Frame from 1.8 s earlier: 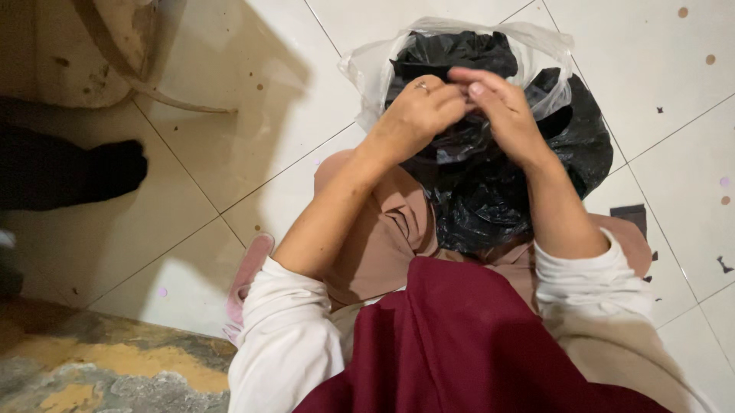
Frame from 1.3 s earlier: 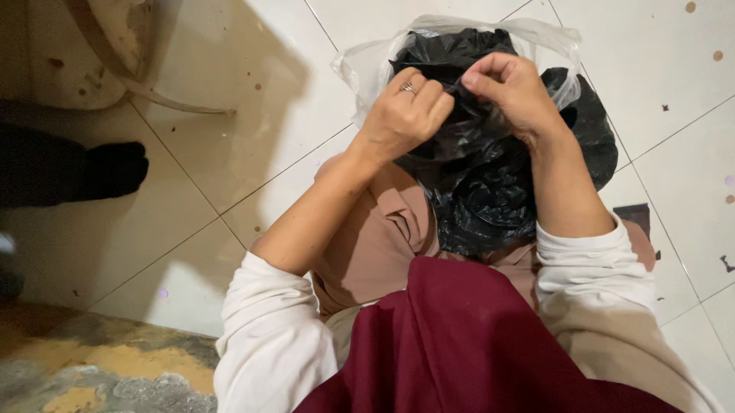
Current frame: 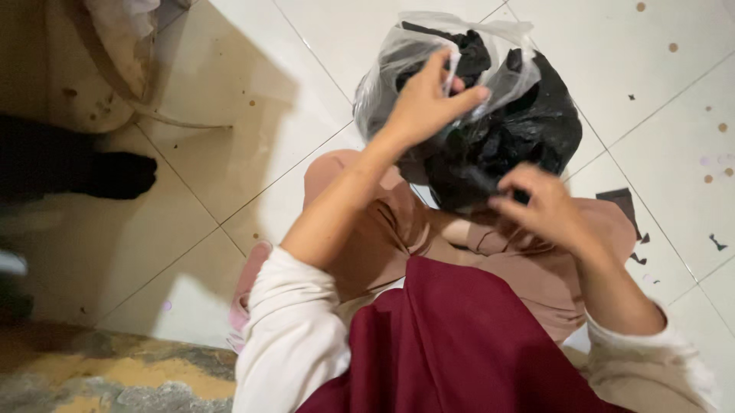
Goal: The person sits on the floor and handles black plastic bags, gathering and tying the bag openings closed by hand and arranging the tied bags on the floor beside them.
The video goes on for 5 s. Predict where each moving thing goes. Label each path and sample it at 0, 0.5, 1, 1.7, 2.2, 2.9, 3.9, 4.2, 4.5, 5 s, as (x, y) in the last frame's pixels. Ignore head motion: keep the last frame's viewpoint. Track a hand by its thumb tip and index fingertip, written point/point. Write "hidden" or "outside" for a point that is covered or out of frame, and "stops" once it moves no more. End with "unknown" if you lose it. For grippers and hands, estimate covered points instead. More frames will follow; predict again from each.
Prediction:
translucent white plastic bag: (442, 86) (421, 80) (465, 106) (429, 104) (417, 97) (405, 91) (399, 82) (403, 84) (412, 102) (399, 86)
left hand: (479, 95)/(451, 59) (472, 38)/(453, 33) (475, 69)/(469, 47) (449, 147)/(468, 102) (456, 105)/(453, 98) (453, 89)/(431, 90) (428, 98)/(426, 99) (421, 84)/(417, 81) (386, 139)/(378, 133) (436, 101)/(435, 81)
right hand: (497, 203)/(502, 191) (516, 133)/(530, 73) (515, 79)/(516, 75) (482, 107)/(493, 107) (466, 105)/(458, 90) (444, 91)/(445, 80) (438, 69)/(423, 85) (430, 75)/(432, 76) (464, 63)/(478, 65) (439, 91)/(445, 85)

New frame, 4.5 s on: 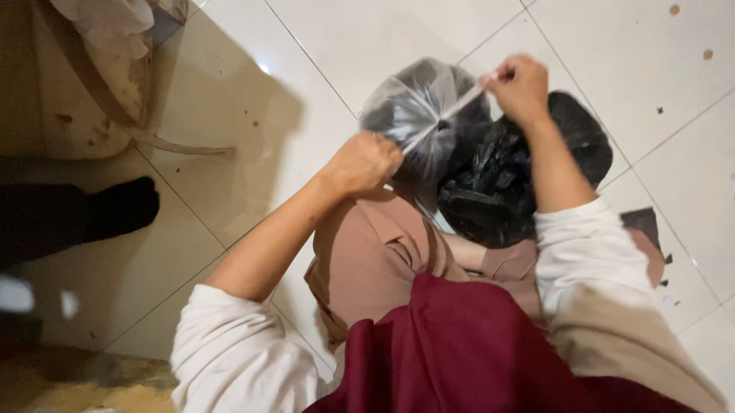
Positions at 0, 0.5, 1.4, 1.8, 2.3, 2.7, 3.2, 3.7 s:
translucent white plastic bag: (425, 120) (412, 112) (416, 107) (421, 109) (423, 116) (546, 76) (576, 165) (548, 179)
large black plastic bag: (517, 178) (517, 178) (517, 178) (517, 178) (523, 159) (512, 182) (476, 179) (571, 185)
left hand: (398, 166)/(390, 160) (452, 128)/(452, 106) (453, 136)/(451, 134) (442, 153)/(440, 151) (460, 226)/(442, 215) (464, 228)/(469, 198) (448, 216)/(419, 160) (523, 278)/(501, 171)
right hand: (480, 77)/(496, 78) (457, 121)/(464, 114) (446, 103)/(427, 101) (460, 87)/(460, 74) (429, 134)/(427, 105) (590, 68)/(583, 52) (583, 173)/(582, 153) (529, 187)/(530, 177)

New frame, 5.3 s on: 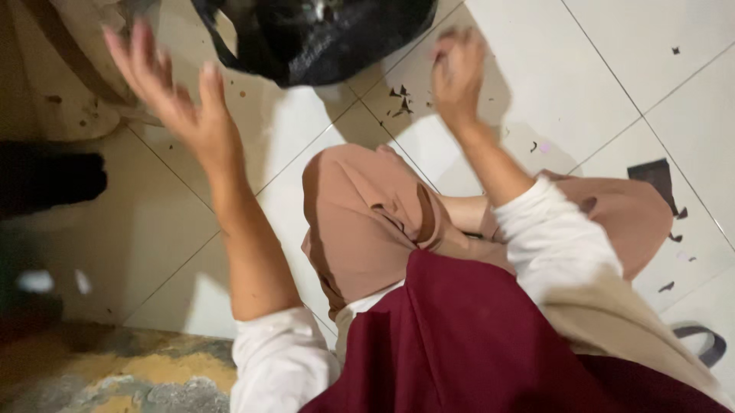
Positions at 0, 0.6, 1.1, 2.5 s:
left hand: (223, 79)/(156, 50) (320, 164)/(264, 153) (330, 154)/(275, 150) (323, 156)/(270, 151)
right hand: (438, 54)/(434, 47) (466, 100)/(486, 70) (424, 102)/(423, 101) (548, 98)/(552, 98)

